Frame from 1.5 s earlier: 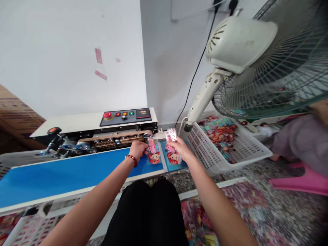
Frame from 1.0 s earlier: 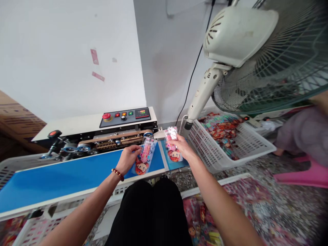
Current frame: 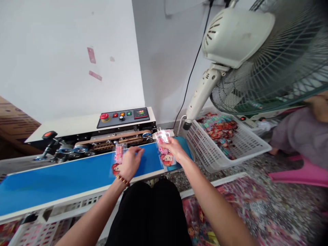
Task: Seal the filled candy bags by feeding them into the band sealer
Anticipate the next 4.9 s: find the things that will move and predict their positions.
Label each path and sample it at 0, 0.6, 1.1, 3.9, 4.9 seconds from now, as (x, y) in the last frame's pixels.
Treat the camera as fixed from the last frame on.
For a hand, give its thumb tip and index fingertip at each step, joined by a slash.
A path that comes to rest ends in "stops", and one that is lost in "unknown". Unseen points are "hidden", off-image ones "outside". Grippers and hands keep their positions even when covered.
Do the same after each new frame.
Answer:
small stack of pink candy bags: (165, 148) (173, 150) (162, 152) hidden hidden
pink cartoon candy bag: hidden (155, 151) (117, 161) hidden hidden
stack of pink candy bags: hidden hidden hidden (243, 197) (179, 150)
left hand: (143, 150)/(142, 152) (150, 145)/(150, 148) (153, 146)/(153, 149) unknown
right hand: (159, 146)/(161, 141) (168, 142)/(170, 142) (159, 144)/(160, 144) (242, 196)/(243, 195) (177, 150)/(176, 147)

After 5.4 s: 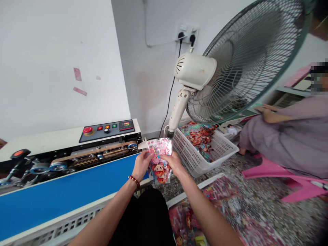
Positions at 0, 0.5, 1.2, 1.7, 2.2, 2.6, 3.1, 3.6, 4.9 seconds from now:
stack of pink candy bags: (161, 159) (159, 159) (156, 156) (153, 156) (159, 155) (155, 156) (154, 155) (153, 156) (152, 158)
pink cartoon candy bag: hidden hidden (132, 164) (88, 177) (88, 177) (88, 177) hidden hidden hidden
pink cartoon candy bag: hidden hidden hidden hidden (142, 161) (110, 168) (110, 168) (110, 168) hidden
pink cartoon candy bag: hidden hidden hidden hidden hidden hidden hidden (124, 166) outside
left hand: (156, 153)/(154, 155) (150, 151)/(147, 157) (126, 157)/(126, 160) (146, 153)/(146, 158) (135, 153)/(136, 157) (131, 157)/(129, 160) (144, 154)/(143, 157) (120, 159)/(118, 159) (145, 153)/(144, 158)
right hand: (159, 156)/(160, 153) (158, 155)/(159, 153) (153, 152)/(154, 151) (150, 152)/(152, 149) (154, 153)/(155, 149) (150, 154)/(150, 151) (152, 152)/(153, 151) (148, 153)/(149, 152) (147, 155)/(148, 153)

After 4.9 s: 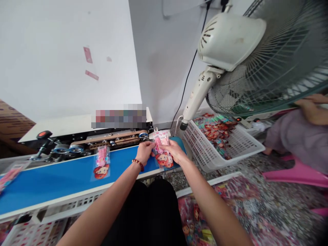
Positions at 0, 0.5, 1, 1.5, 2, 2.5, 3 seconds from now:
stack of pink candy bags: (163, 149) (166, 149) (163, 149) (172, 145) (178, 147) (167, 149) (163, 151)
pink cartoon candy bag: hidden (142, 153) (99, 164) (99, 164) hidden hidden hidden
pink cartoon candy bag: hidden hidden hidden (155, 144) (164, 152) (136, 154) (92, 166)
left hand: (156, 143)/(155, 148) (136, 146)/(136, 150) (157, 144)/(156, 148) (149, 139)/(151, 140) (162, 141)/(158, 145) (132, 148)/(130, 150) (160, 142)/(158, 145)
right hand: (158, 146)/(160, 143) (162, 145)/(163, 144) (158, 144)/(160, 142) (171, 139)/(171, 139) (176, 139)/(176, 140) (164, 142)/(166, 142) (163, 144)/(164, 145)

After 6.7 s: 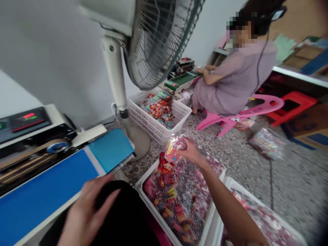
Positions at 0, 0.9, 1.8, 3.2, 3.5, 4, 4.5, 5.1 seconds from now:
stack of pink and yellow candy bags: (172, 152) (76, 166) (87, 164) (110, 152) (110, 153) (111, 154) (116, 152) (110, 159)
pink and yellow cartoon candy bag: hidden hidden hidden (58, 172) (60, 170) (73, 173) (69, 176) (80, 162)
left hand: (125, 189)/(123, 170) (79, 180)/(66, 161) (61, 174)/(76, 171) (62, 165)/(71, 164) (62, 164)/(70, 164) (85, 162)/(82, 164) (79, 161)/(79, 163) (89, 151)/(87, 155)

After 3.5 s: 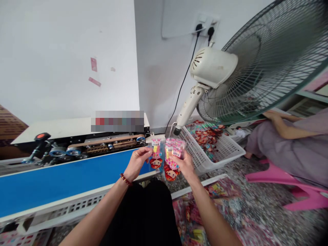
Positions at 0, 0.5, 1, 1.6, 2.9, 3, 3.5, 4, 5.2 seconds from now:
stack of pink and yellow candy bags: (173, 158) (171, 159) (175, 159) (171, 162) (163, 155) (162, 155) (164, 154) (169, 152) (170, 153)
pink and yellow cartoon candy bag: (156, 155) (156, 160) (156, 161) (158, 155) (116, 161) (113, 161) (113, 161) (113, 161) hidden
pink and yellow cartoon candy bag: hidden hidden hidden hidden hidden hidden hidden (153, 153) (56, 174)
left hand: (154, 152)/(153, 154) (161, 156)/(156, 156) (160, 154)/(155, 155) (162, 150)/(156, 152) (130, 148)/(128, 150) (145, 150)/(143, 153) (153, 148)/(152, 150) (145, 147)/(146, 149) (150, 146)/(150, 150)
right hand: (169, 156)/(171, 148) (168, 157)/(170, 150) (172, 156)/(174, 151) (171, 158)/(169, 154) (159, 151)/(159, 147) (158, 151)/(158, 147) (163, 148)/(163, 146) (168, 147)/(168, 145) (168, 148)/(168, 147)

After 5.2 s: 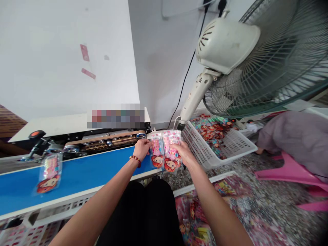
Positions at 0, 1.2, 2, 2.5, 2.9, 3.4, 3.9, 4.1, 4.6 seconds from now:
stack of pink and yellow candy bags: (172, 150) (170, 152) (163, 154) (165, 154) (167, 150) (175, 149) (176, 148) (176, 149) (179, 150)
pink cartoon candy bag: (156, 151) (67, 170) hidden hidden hidden hidden hidden hidden hidden
pink cartoon candy bag: hidden (157, 152) (108, 161) (108, 161) (108, 161) hidden hidden hidden hidden
pink and yellow cartoon candy bag: hidden hidden hidden hidden (158, 145) (150, 134) (151, 137) (154, 140) (155, 151)
left hand: (150, 143)/(150, 147) (152, 143)/(153, 147) (146, 147)/(145, 150) (154, 142)/(155, 146) (155, 141)/(154, 142) (148, 133)/(147, 134) (155, 138)/(156, 141) (156, 138)/(154, 140) (154, 143)/(150, 145)
right hand: (170, 145)/(170, 143) (169, 146)/(169, 144) (162, 149)/(162, 147) (164, 148)/(164, 146) (168, 145)/(169, 141) (174, 143)/(176, 140) (174, 144)/(176, 142) (175, 144)/(176, 141) (179, 146)/(180, 141)

